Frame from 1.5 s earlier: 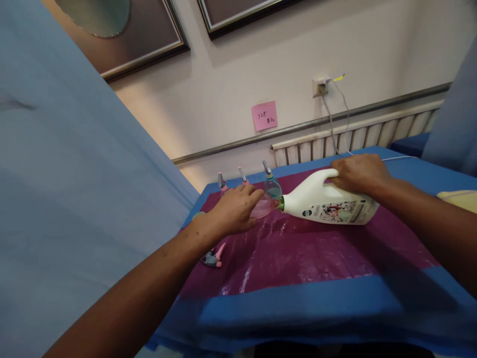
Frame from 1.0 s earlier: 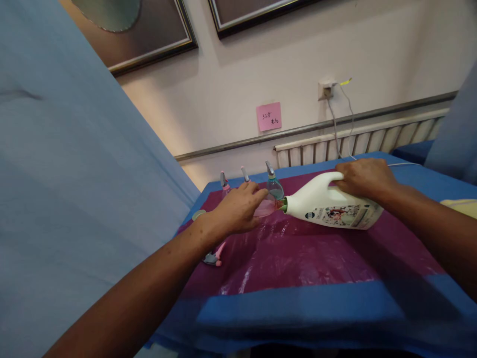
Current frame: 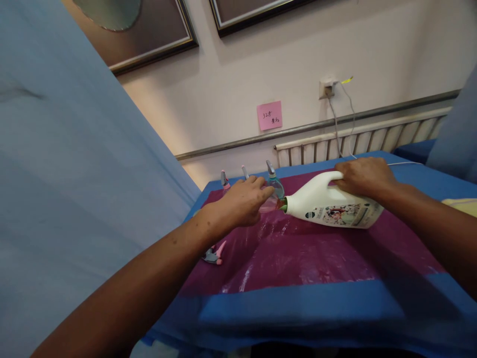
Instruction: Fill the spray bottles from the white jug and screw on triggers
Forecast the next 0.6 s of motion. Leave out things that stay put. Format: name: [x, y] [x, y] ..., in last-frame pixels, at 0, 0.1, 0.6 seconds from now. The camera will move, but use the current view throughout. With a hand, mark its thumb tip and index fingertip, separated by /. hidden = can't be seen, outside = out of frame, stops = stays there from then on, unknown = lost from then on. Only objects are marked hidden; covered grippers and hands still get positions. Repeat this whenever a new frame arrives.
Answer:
left hand: [253, 208]/[271, 196] [254, 207]/[274, 195] [266, 196]/[281, 191]

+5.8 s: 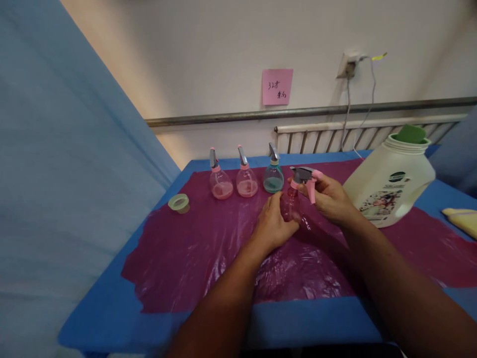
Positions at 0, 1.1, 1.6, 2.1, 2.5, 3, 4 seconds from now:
pink and grey spray trigger: [304, 176] [291, 184] [290, 180] [292, 179] stops
right hand: [293, 190]/[294, 184] [285, 195]/[293, 185] [283, 196]/[293, 185] [294, 190]/[290, 178] [292, 192]/[296, 181] [282, 194]/[295, 176] [289, 194]/[296, 183]

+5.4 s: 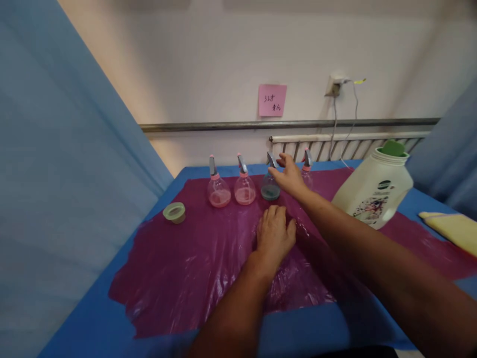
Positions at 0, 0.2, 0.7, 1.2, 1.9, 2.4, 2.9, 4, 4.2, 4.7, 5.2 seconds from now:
clear teal spray bottle: [270, 188] [271, 189] [292, 210] [292, 218] [292, 218] [292, 217] [294, 217] [303, 218] [309, 220] [306, 220] [293, 217]
green and grey spray trigger: [271, 161] [273, 164] [296, 179] [300, 191] [295, 194] [303, 197] [306, 196] [195, 265] [172, 294] [172, 282] [177, 271]
left hand: [291, 221]/[290, 215] [288, 220]/[286, 209] [304, 221]/[282, 194] [306, 226]/[294, 209] [305, 225]/[296, 210] [304, 224]/[295, 210] [306, 224]/[295, 211] [314, 235]/[299, 210] [313, 233]/[299, 210] [316, 236]/[298, 208] [304, 229]/[290, 200]
right hand: [269, 169]/[276, 156] [267, 172]/[269, 167] [287, 191]/[292, 184] [293, 205]/[300, 197] [296, 205]/[308, 182] [297, 208]/[307, 182] [297, 208]/[309, 182] [209, 256]/[188, 258] [179, 279]/[175, 284] [187, 265]/[163, 274] [407, 180]/[416, 162]

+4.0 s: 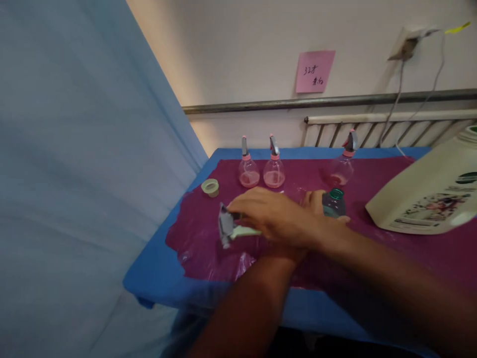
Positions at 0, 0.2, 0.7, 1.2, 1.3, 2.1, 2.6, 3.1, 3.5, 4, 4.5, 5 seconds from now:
white detergent jug: [432, 189] [432, 189] [432, 189] [432, 189] [432, 189] [444, 182] [442, 197] [424, 197] [416, 201] [410, 203] stops
clear teal spray bottle: [333, 205] [340, 207] [336, 206] [323, 202] [322, 201] [318, 205] [307, 205] [301, 201] [297, 198] [295, 197] stops
green and grey spray trigger: [228, 228] [206, 247] [208, 237] [252, 248] stops
left hand: [344, 223]/[330, 196] [343, 221]/[330, 196] [346, 224]/[328, 194] [334, 216]/[321, 184] [332, 215]/[320, 183] [333, 220]/[317, 189] [321, 221]/[305, 190] unknown
right hand: [240, 222]/[223, 221] [213, 238]/[210, 241] [220, 228]/[201, 232] outside outside [457, 179]/[446, 186] [459, 179]/[444, 174] [429, 171]/[431, 171] [417, 172]/[425, 172] [409, 173]/[413, 174] [407, 175]/[410, 175] [402, 173]/[409, 174]

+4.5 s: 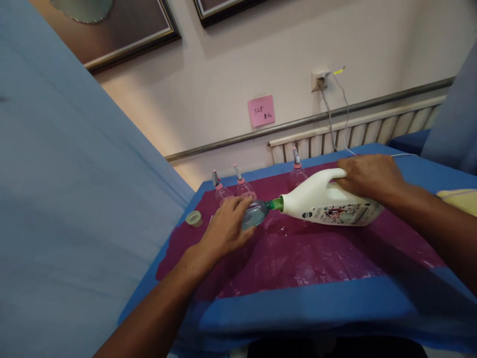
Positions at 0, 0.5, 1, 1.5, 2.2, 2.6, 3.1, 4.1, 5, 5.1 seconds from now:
white detergent jug: [331, 201] [330, 201] [329, 200] [329, 199] [329, 199] [329, 200] [329, 199] [331, 199] [351, 196] [348, 195]
clear teal spray bottle: [254, 214] [255, 212] [255, 208] [256, 205] [258, 202] [258, 200] [261, 197] [267, 193] [274, 207] [276, 209]
left hand: [251, 227]/[257, 201] [247, 223]/[256, 198] [246, 221]/[257, 198] [247, 217]/[257, 194] [245, 212]/[259, 191] [244, 208]/[260, 190] [244, 200]/[263, 189] [260, 193]/[274, 183] [281, 218]/[268, 200] [282, 220]/[269, 203]
right hand: [337, 177]/[343, 176] [333, 177]/[342, 176] [331, 176]/[339, 174] [329, 175]/[338, 173] [328, 174]/[339, 173] [328, 175]/[339, 172] [326, 175]/[338, 172] [330, 174]/[342, 171] [388, 172]/[383, 175] [389, 172]/[384, 175]

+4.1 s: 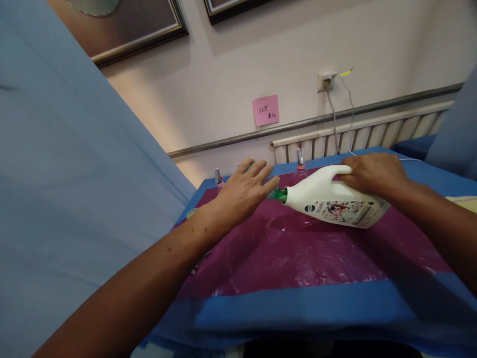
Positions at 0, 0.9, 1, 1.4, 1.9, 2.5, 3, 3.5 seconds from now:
white detergent jug: [337, 200] [370, 192] [370, 192] [368, 181] stops
clear teal spray bottle: [270, 192] [276, 206] [278, 209] [281, 215] stops
green and grey spray trigger: [194, 266] [194, 266] [194, 266] [194, 266] [194, 266] [181, 266] [272, 150] [284, 159]
left hand: [263, 192]/[277, 182] [283, 218]/[271, 200] [284, 220]/[271, 202] [290, 228]/[272, 205] unknown
right hand: [334, 175]/[346, 173] [393, 176]/[388, 178] [394, 176]/[389, 179] unknown

